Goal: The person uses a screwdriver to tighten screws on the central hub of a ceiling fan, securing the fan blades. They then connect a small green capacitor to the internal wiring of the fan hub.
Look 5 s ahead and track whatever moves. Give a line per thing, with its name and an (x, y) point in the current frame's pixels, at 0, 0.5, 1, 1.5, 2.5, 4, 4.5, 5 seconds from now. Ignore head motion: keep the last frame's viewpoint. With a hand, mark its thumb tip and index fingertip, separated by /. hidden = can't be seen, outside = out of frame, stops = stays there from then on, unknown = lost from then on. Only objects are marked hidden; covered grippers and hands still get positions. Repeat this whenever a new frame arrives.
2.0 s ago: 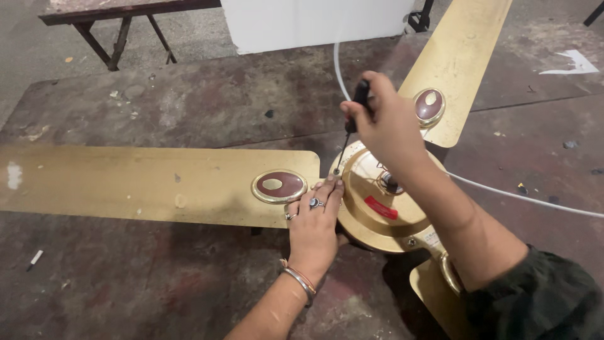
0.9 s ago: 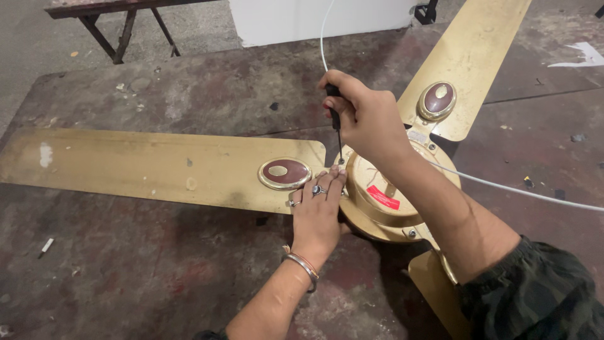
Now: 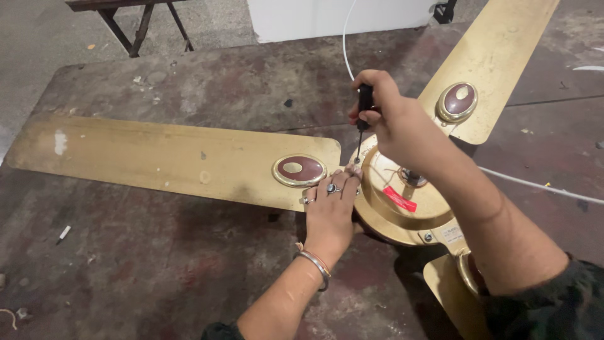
black-handled screwdriver: (363, 115) (359, 111) (412, 155) (466, 199) (410, 154) (389, 232) (390, 235) (402, 240)
green capacitor with wires: hidden hidden hidden hidden hidden outside (128, 308) (249, 242)
translucent terminal block with mounting ring: hidden (5, 291) (5, 291) (5, 291) (5, 291) (5, 291) outside (233, 192)
left hand: (362, 226)/(358, 175) (363, 225)/(358, 173) (351, 201)/(361, 167) (365, 222)/(359, 169) (341, 208)/(346, 175) (99, 275)/outside (45, 300)/(12, 288) (234, 215)/(234, 194)
right hand: (368, 113)/(358, 82) (358, 102)/(360, 71) (383, 222)/(370, 208) (418, 198)/(439, 172) (387, 158)/(404, 154) (351, 239)/(345, 231) (345, 246)/(343, 236) (343, 234)/(350, 232)

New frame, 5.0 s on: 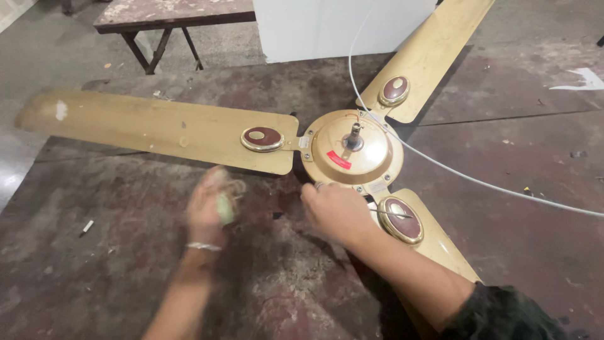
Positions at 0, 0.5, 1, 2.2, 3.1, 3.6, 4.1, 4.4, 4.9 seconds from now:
black-handled screwdriver: (363, 208) (393, 207) (393, 202) (363, 191) (357, 190) (363, 166) (359, 168) (356, 173) (353, 178)
green capacitor with wires: (225, 207) (316, 200) (314, 190) (315, 194) (307, 194) stops
translucent terminal block with mounting ring: (223, 179) (320, 171) (334, 170) (359, 157) (352, 160) (363, 133) (353, 140) (350, 139) (346, 143)
left hand: (216, 188)/(217, 171) (307, 171)/(324, 172) (331, 179)/(329, 170) (324, 187)/(313, 172) (311, 200)/(304, 177) (314, 199)/(313, 179) stops
right hand: (310, 202)/(317, 201) (334, 189)/(335, 165) (340, 185)/(342, 167) (361, 164)/(362, 145) (354, 167)/(359, 148) (362, 141)/(372, 131) (352, 149)/(361, 139) (346, 152)/(357, 138) (343, 158)/(356, 150)

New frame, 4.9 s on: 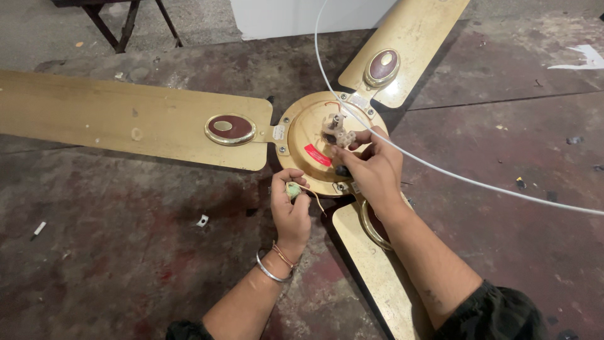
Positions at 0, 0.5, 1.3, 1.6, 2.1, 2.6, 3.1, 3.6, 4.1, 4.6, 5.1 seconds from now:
black-handled screwdriver: (347, 173) (356, 163) (358, 159) (362, 158) (352, 185) (350, 185) (348, 183) (347, 183) (337, 180) (343, 176) (352, 176)
green capacitor with wires: (293, 190) (293, 189) (297, 191) (296, 190) (299, 189) (301, 188) (303, 188) (301, 188) (304, 180) (305, 171) (306, 163)
translucent terminal block with mounting ring: (340, 134) (356, 131) (359, 124) (362, 117) (347, 147) (337, 146) (336, 148) (333, 148) (333, 148) (337, 144) (344, 138)
left hand: (302, 196)/(300, 174) (302, 196)/(300, 174) (305, 194)/(303, 174) (305, 193)/(303, 173) (307, 193)/(305, 172) (311, 192)/(309, 172) (312, 192)/(309, 171) (311, 192)/(308, 171) (313, 180)/(310, 165) (331, 132)/(337, 121) (333, 128)/(333, 117)
right hand: (337, 151)/(351, 142) (353, 142)/(363, 121) (361, 131)/(367, 114) (365, 129)/(377, 114) (340, 157)/(362, 160) (334, 159)/(354, 160) (333, 159)/(354, 162) (332, 158)/(351, 161) (326, 154)/(344, 154) (329, 156)/(346, 150) (340, 148)/(354, 146)

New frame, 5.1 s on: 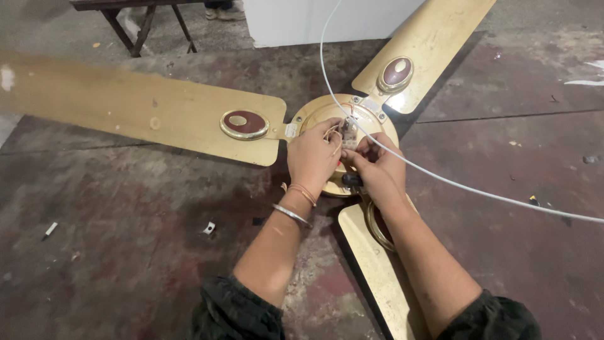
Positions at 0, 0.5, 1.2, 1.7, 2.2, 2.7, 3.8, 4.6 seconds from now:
black-handled screwdriver: (356, 180) (353, 182) (354, 179) (351, 186) (352, 185) (353, 184) (354, 185) (376, 165)
green capacitor with wires: (310, 166) (311, 157) (314, 154) (308, 155) (324, 150) (348, 140) (340, 146) (386, 122)
translucent terminal block with mounting ring: (348, 141) (339, 138) stops
small metal clip with hole: (210, 229) (210, 229) (210, 229) (210, 229) (210, 229) (210, 229) hidden (337, 125)
left hand: (338, 133)/(338, 122) (324, 140)/(322, 129) (326, 145)/(319, 121) (284, 133)/(304, 120) (297, 137)/(312, 131) (304, 126)/(324, 121) (268, 198)/(266, 189) (332, 126)/(329, 119)
right hand: (344, 152)/(359, 151) (346, 151)/(347, 143) (346, 148)/(346, 147) (344, 152)/(349, 149) (327, 171)/(338, 148) (354, 157)/(364, 138) (350, 159)/(354, 134) (389, 137)/(395, 124)

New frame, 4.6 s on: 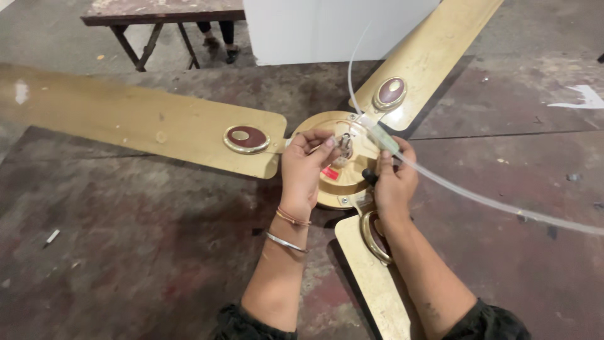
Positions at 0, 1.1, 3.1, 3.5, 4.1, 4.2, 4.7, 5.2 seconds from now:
black-handled screwdriver: (373, 178) (375, 178) hidden (597, 211) (384, 185) (384, 185) (384, 186) (381, 194)
small metal clip with hole: (335, 142) (336, 136) (360, 144) (361, 139) (355, 137) (355, 138) (349, 138) (356, 175)
left hand: (330, 140)/(327, 134) (335, 139)/(326, 120) (362, 153)/(360, 140) (355, 152)/(354, 138) (350, 145)/(348, 134) (352, 146)/(349, 135) (350, 147)/(340, 141) (352, 179)/(344, 174)

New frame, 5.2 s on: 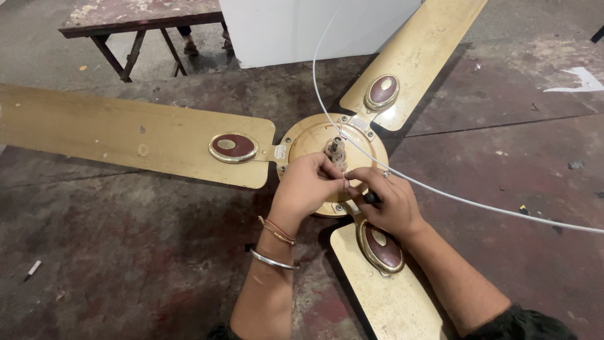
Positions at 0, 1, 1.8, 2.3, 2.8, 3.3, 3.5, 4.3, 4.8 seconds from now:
black-handled screwdriver: (374, 198) (387, 175) (379, 164) (376, 165) (372, 166) (359, 166) (355, 163) (356, 161) (361, 154)
small metal clip with hole: (345, 181) (361, 166) (355, 154) hidden hidden hidden hidden hidden hidden
left hand: (344, 184)/(336, 178) (342, 162)/(328, 140) (346, 163)/(336, 141) (347, 162)/(335, 144) (346, 163)/(333, 146) (340, 167)/(327, 142) (340, 165)/(325, 144) (339, 164)/(329, 140) (342, 161)/(328, 141)
right hand: (351, 194)/(351, 176) (363, 164)/(368, 159) (356, 159)/(359, 152) (359, 158)/(356, 148) (360, 163)/(355, 146) (353, 167)/(347, 144) (351, 164)/(346, 143) (352, 160)/(346, 139) (348, 156)/(347, 145)

